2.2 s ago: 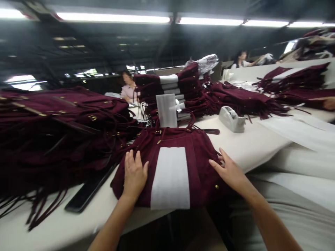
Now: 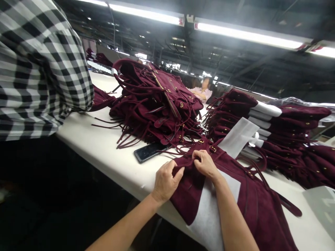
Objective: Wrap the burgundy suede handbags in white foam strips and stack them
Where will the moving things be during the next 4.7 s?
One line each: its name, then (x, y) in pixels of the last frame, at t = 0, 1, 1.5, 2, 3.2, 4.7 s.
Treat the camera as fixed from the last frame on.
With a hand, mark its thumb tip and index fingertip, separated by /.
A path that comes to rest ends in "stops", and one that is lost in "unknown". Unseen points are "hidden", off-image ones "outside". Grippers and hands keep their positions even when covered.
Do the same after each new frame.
burgundy suede handbag: (230, 195) (226, 193) (225, 200) (227, 200) (213, 188) (218, 194)
left hand: (182, 169)/(178, 171) (168, 168)/(167, 167) (166, 166)/(166, 175) (178, 164)/(180, 162) (177, 159)/(176, 164) (168, 157)/(167, 160)
right hand: (197, 162)/(193, 162) (178, 159)/(184, 163) (177, 151)/(183, 158) (177, 149)/(178, 142) (199, 153)/(198, 153) (192, 145)/(194, 147)

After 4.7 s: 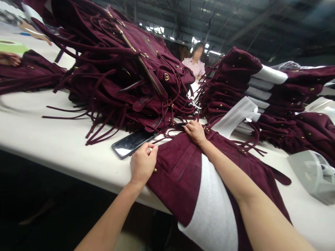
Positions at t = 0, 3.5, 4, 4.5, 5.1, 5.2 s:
burgundy suede handbag: (215, 178) (226, 174) (218, 169) (222, 172) (242, 177) (246, 179)
right hand: (184, 127)/(186, 129) outside/(283, 238) outside/(284, 240) (312, 235)/(324, 242) (312, 205)/(319, 209) (312, 204)/(318, 208)

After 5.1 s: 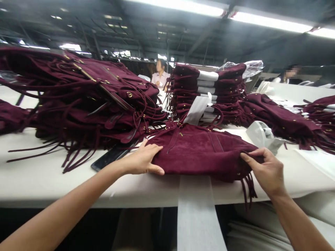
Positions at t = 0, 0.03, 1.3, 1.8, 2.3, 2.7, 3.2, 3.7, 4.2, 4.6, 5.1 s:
burgundy suede handbag: (199, 152) (202, 153) (195, 149) (192, 148) (190, 146) (194, 144) (194, 148) (192, 146) (195, 145) (193, 147) (192, 147)
left hand: (166, 175)/(165, 149) (166, 177)/(166, 151) (150, 139)/(150, 132) (148, 136)/(145, 130) (148, 133)/(144, 129) (168, 147)/(167, 134) (180, 163)/(177, 148) (178, 150)/(176, 150) (165, 151)/(170, 151) (158, 150)/(159, 146) (154, 152)/(154, 146)
right hand: (241, 153)/(249, 155) (241, 153)/(248, 155) (246, 161)/(252, 162) (213, 169)/(217, 156) (209, 162)/(216, 157) (208, 157)/(214, 154) (207, 162)/(213, 156) (207, 157)/(212, 153) (227, 165)/(223, 166) (226, 168)/(226, 168) (225, 170)/(225, 163)

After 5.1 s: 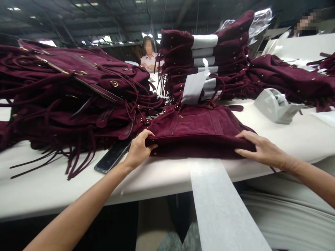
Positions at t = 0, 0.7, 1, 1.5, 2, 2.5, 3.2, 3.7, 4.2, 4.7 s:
burgundy suede handbag: (196, 131) (197, 131) (197, 130) (196, 133) (197, 134) (198, 132) (203, 130) (196, 131) (193, 131) (196, 127)
left hand: (155, 143)/(154, 137) (151, 151)/(157, 151) (157, 147)/(166, 144) (153, 156)/(167, 146) (154, 158)/(167, 147) (156, 165)/(160, 149) (193, 143)/(197, 135) (192, 152)/(200, 150) (195, 150)/(201, 152) (213, 145)/(218, 137)
right hand: (236, 149)/(235, 142) (247, 147)/(233, 143) (245, 146)/(227, 141) (250, 152)/(230, 144) (209, 138)/(209, 133) (210, 155)/(197, 149) (211, 154)/(198, 148) (222, 138)/(224, 127) (220, 135)/(223, 125) (243, 132)/(238, 125)

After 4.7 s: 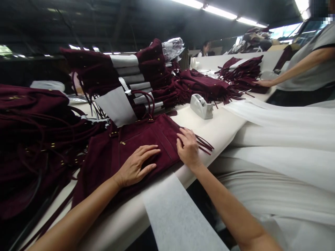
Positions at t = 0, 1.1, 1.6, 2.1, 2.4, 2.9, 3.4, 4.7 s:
burgundy suede handbag: (133, 152) (133, 155) (132, 151) (134, 154) (133, 154) (139, 155) (139, 157) (145, 154)
left hand: (155, 164)/(159, 153) (156, 170)/(164, 157) (155, 171)/(162, 157) (154, 168)/(161, 156) (149, 165)/(153, 154) (132, 171)/(129, 161) (95, 188)/(76, 176) (73, 196)/(71, 201)
right hand: (178, 140)/(174, 134) (191, 139)/(187, 128) (177, 134)/(176, 135) (163, 133)/(166, 127) (164, 131)/(166, 127) (164, 138)/(163, 138) (163, 147)/(158, 142) (164, 144)/(160, 142)

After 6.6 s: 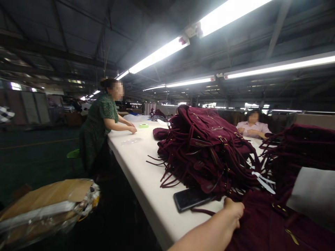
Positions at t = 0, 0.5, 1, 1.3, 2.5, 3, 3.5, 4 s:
burgundy suede handbag: (283, 227) (288, 236) outside outside outside outside outside outside
left hand: (247, 207)/(239, 201) (245, 210)/(235, 191) (267, 221)/(265, 206) (267, 219)/(262, 203) unknown

